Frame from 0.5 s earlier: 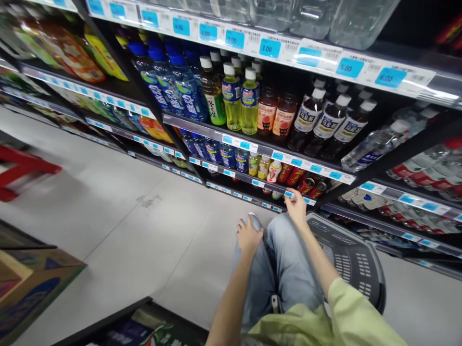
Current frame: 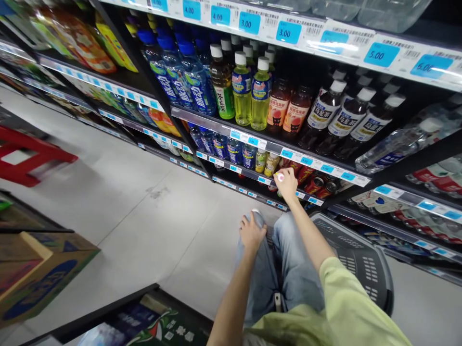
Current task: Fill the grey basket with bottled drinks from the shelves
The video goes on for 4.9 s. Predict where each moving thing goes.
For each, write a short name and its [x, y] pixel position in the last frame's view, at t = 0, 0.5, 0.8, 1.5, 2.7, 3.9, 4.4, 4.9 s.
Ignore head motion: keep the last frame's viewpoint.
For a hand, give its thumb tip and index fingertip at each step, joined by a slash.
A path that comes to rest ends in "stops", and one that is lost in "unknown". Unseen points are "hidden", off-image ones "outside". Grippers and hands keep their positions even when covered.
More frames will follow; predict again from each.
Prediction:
small white bottle with red and yellow label: [280, 177] [287, 194] [271, 215] [279, 217] [281, 215] [294, 213] [339, 232] [327, 228]
left hand: [263, 224]/[251, 212] [263, 225]/[252, 212] [259, 223]/[250, 208] [268, 229]/[263, 217] [265, 225]/[263, 211] [267, 224]/[262, 211] [266, 219]/[262, 213] [267, 214]/[264, 213]
right hand: [276, 175]/[279, 172] [293, 192]/[294, 196] [284, 208]/[288, 207] [295, 197]/[292, 194] [293, 198]/[290, 198] [302, 201]/[304, 206] [353, 236]/[355, 243] unknown

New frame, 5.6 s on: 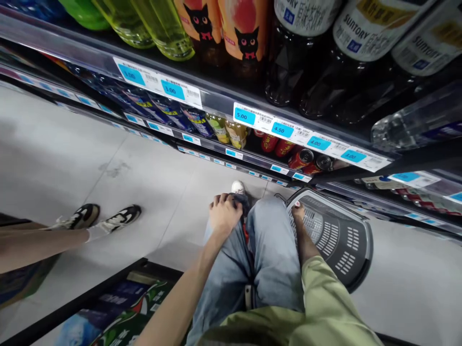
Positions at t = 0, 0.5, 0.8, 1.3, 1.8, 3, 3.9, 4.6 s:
red tea bottle with yellow lettering: [284, 148] [284, 148] [284, 148] [284, 151] [294, 185] [277, 254] [275, 258] [274, 259]
left hand: [236, 203]/[235, 201] [235, 203]/[233, 201] [234, 203]/[233, 201] [232, 204]/[232, 201] [234, 208]/[232, 196] [254, 285]/[255, 256] [259, 289]/[256, 259] [267, 289]/[255, 261]

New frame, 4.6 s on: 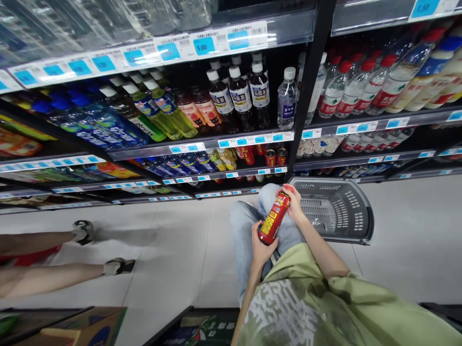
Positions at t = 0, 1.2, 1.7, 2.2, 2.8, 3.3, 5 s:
red tea bottle with yellow lettering: [274, 217] [273, 224] [298, 204] [313, 205] [331, 207] [329, 204] [307, 195]
left hand: [276, 237]/[262, 222] [248, 224]/[256, 233] [256, 220]/[265, 223] [268, 220]/[271, 223] [273, 220]/[273, 226] stops
right hand: [283, 189]/[285, 186] [291, 202]/[292, 204] [318, 198]/[317, 204] unknown

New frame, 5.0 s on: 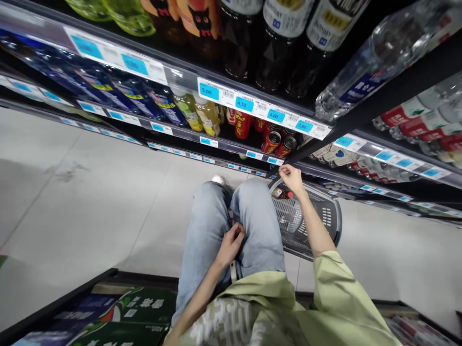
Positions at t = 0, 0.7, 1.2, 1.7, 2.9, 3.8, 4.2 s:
red tea bottle with yellow lettering: [243, 125] [242, 129] [259, 182] [237, 218] [252, 226] stops
left hand: [246, 231]/[242, 237] [243, 236]/[243, 238] [215, 228]/[223, 221] [210, 228]/[218, 224] [241, 258]/[234, 229] [235, 247]/[234, 230] [243, 251]/[233, 232]
right hand: [280, 170]/[279, 170] [236, 119]/[247, 112] [273, 180]/[278, 176] unknown

